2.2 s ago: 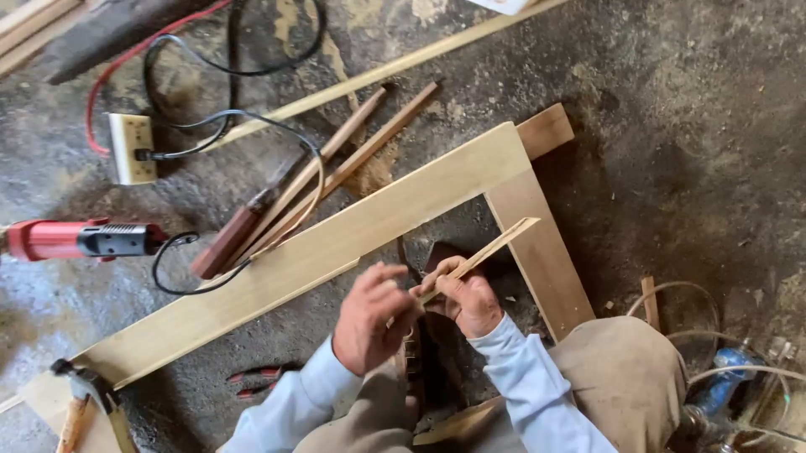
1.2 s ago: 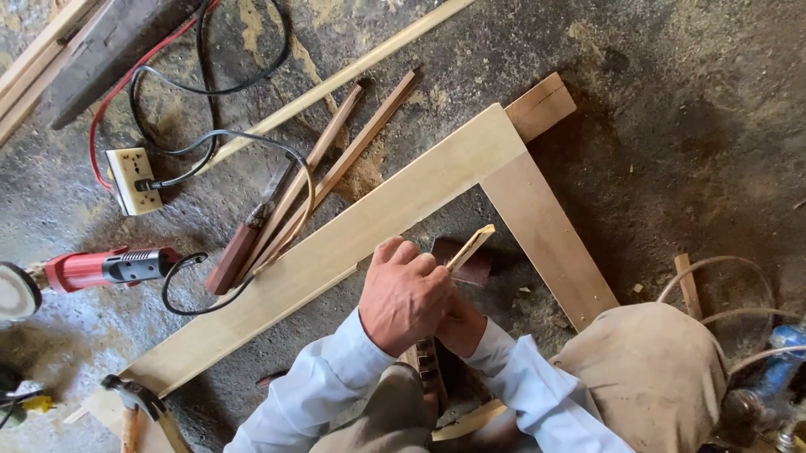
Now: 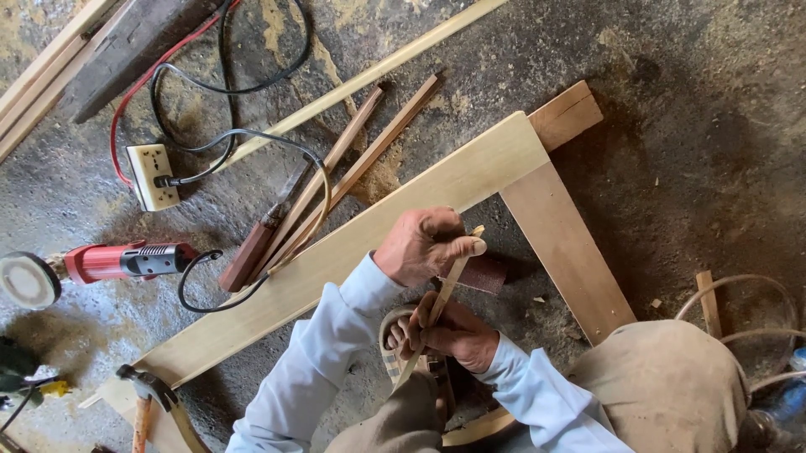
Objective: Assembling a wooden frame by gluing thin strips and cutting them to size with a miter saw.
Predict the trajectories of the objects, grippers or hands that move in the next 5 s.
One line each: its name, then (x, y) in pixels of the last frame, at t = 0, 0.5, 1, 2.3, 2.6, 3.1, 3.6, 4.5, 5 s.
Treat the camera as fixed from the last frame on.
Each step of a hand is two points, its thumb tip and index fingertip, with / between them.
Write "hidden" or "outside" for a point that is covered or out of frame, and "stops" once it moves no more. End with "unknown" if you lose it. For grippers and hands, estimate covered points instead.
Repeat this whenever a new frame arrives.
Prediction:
thin light wooden strip: (440, 302) (437, 307) (440, 303) (441, 300) (438, 302) (438, 302) (439, 303) (439, 301) (473, 266)
left hand: (484, 247)/(434, 246) (480, 246)/(440, 251) (459, 289)/(426, 271) (464, 300)/(436, 278) (472, 259)/(435, 240) (462, 260)/(429, 249) (479, 235)/(440, 237) (487, 249)/(447, 244) (425, 359)/(414, 334)
right hand: (419, 336)/(416, 325) (418, 339)/(422, 329) (415, 335)/(419, 332) (417, 336)/(417, 334) (414, 336)/(425, 325) (415, 334)/(425, 326) (413, 336)/(416, 328) (412, 334)/(417, 331) (449, 288)/(461, 278)

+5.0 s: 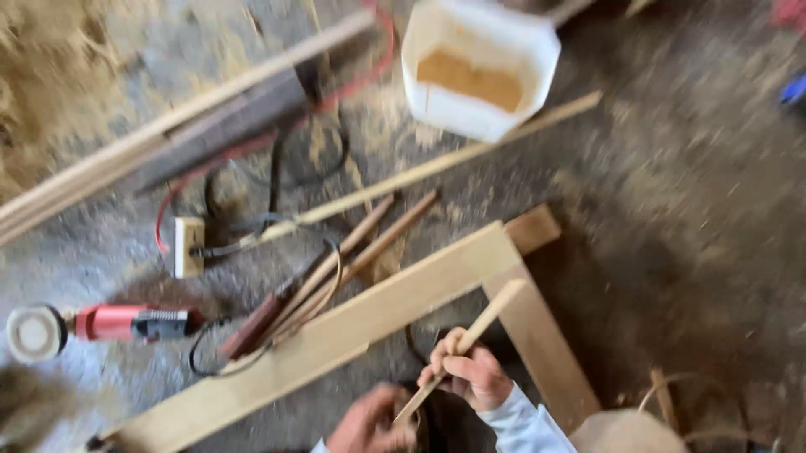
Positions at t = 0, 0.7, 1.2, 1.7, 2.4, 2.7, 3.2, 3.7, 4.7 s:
thin light wooden strip: (463, 345) (626, 279) (656, 210) (788, 211) (573, 282) (573, 269) (623, 266) (558, 267) (592, 318)
small white glue squeeze bottle: hidden outside outside outside outside outside outside (503, 74) (386, 319)
left hand: (417, 432)/(408, 408) (417, 379)/(417, 345) (432, 397)/(434, 366) (454, 418)/(455, 370) (399, 351)/(396, 303) (414, 139)/(418, 122) outside unknown
right hand: (443, 364)/(453, 355) (726, 214)/(699, 219) (732, 132)/(711, 145) outside (489, 250)/(494, 252) (487, 245)/(485, 254) (482, 241)/(489, 249) (478, 255)/(489, 267) (507, 285)/(528, 296)

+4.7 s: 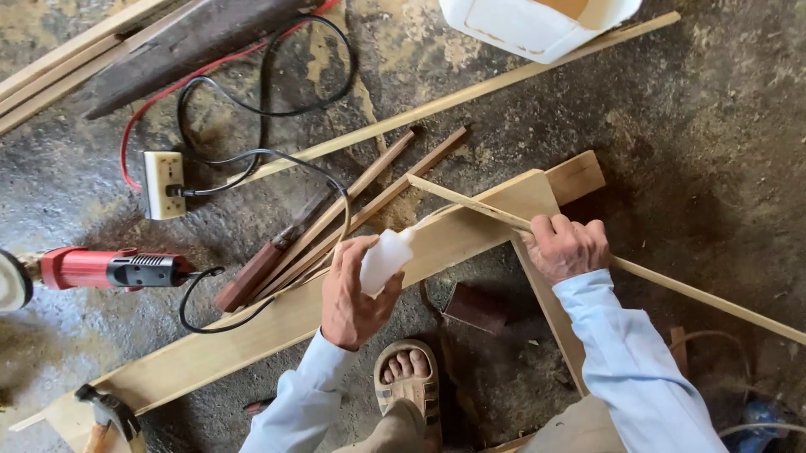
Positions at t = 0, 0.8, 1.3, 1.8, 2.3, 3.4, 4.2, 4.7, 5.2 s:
small white glue squeeze bottle: (385, 259) (404, 253) (402, 248) (389, 246) (384, 242) (359, 237) (409, 249) (401, 242) (340, 216)
left hand: (399, 274)/(375, 238) (405, 265)/(399, 231) (407, 261)/(397, 226) (397, 259)/(382, 225) (391, 255)/(376, 225) (370, 247)/(349, 219) (420, 262)/(401, 229) (414, 256)/(395, 224) (356, 226)/(327, 199)

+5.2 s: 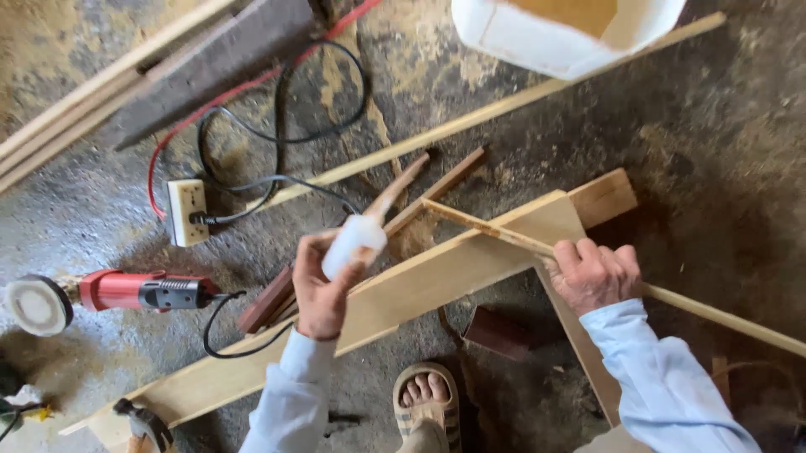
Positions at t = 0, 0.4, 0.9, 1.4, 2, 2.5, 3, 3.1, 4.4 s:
thin light wooden strip: (646, 289) (640, 286) (635, 283) (630, 289) (651, 293) (632, 294) (625, 283) (625, 285) (628, 291)
small white glue squeeze bottle: (354, 248) (391, 75) (396, 100) stops
left hand: (370, 257)/(341, 230) (404, 95)/(361, 34) (384, 125)/(342, 61) (431, 267)/(430, 275) outside/(563, 9) outside/(576, 10) (428, 187)/(428, 189) (426, 184)/(424, 187) (440, 232)/(471, 202)
right hand: (548, 244)/(571, 264) (567, 245)/(565, 248) (536, 249)/(536, 221) (543, 248)/(532, 226) (540, 248)/(534, 222) (532, 255)/(530, 228) (540, 247)/(532, 221) stops

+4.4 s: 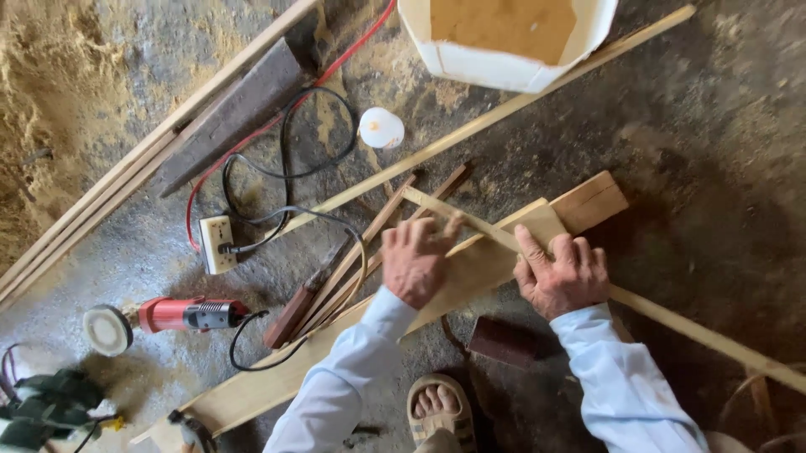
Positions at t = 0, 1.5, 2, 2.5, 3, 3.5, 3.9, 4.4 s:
left hand: (434, 245)/(457, 215) (439, 211)/(442, 216) (453, 239)/(462, 226) (482, 270)/(473, 228) (468, 259)/(448, 203) (458, 245)/(442, 197) (450, 254)/(461, 208) (393, 185)/(387, 170)

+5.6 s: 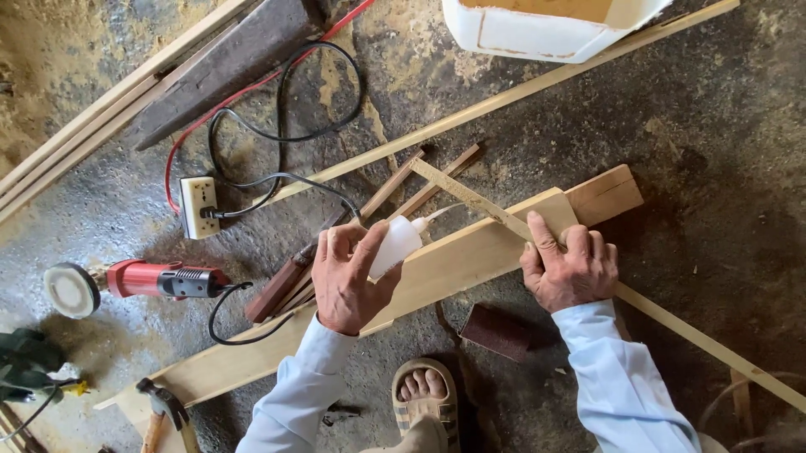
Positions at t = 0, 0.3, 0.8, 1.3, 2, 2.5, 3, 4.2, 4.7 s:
thin light wooden strip: (621, 291) (621, 290) (621, 291) (621, 292) (620, 291) (620, 292) (619, 288) (593, 248) outside
small white glue squeeze bottle: (393, 247) (390, 242) (377, 234) (363, 226) (363, 228) (381, 235) (364, 96) (434, 60) (434, 60)
left hand: (393, 256)/(387, 224) (389, 252)/(383, 221) (381, 244)/(370, 213) (365, 234)/(351, 207) (367, 238)/(352, 209) (385, 244)/(372, 212) (388, 122)/(361, 78) (442, 266)/(430, 239) outside
right hand: (530, 244)/(531, 215) (530, 245)/(531, 215) (530, 244)/(531, 216) (530, 244)/(531, 215) (530, 244)/(531, 215) (531, 245)/(532, 215) (533, 241)/(532, 212) (559, 249)/(552, 212) unknown

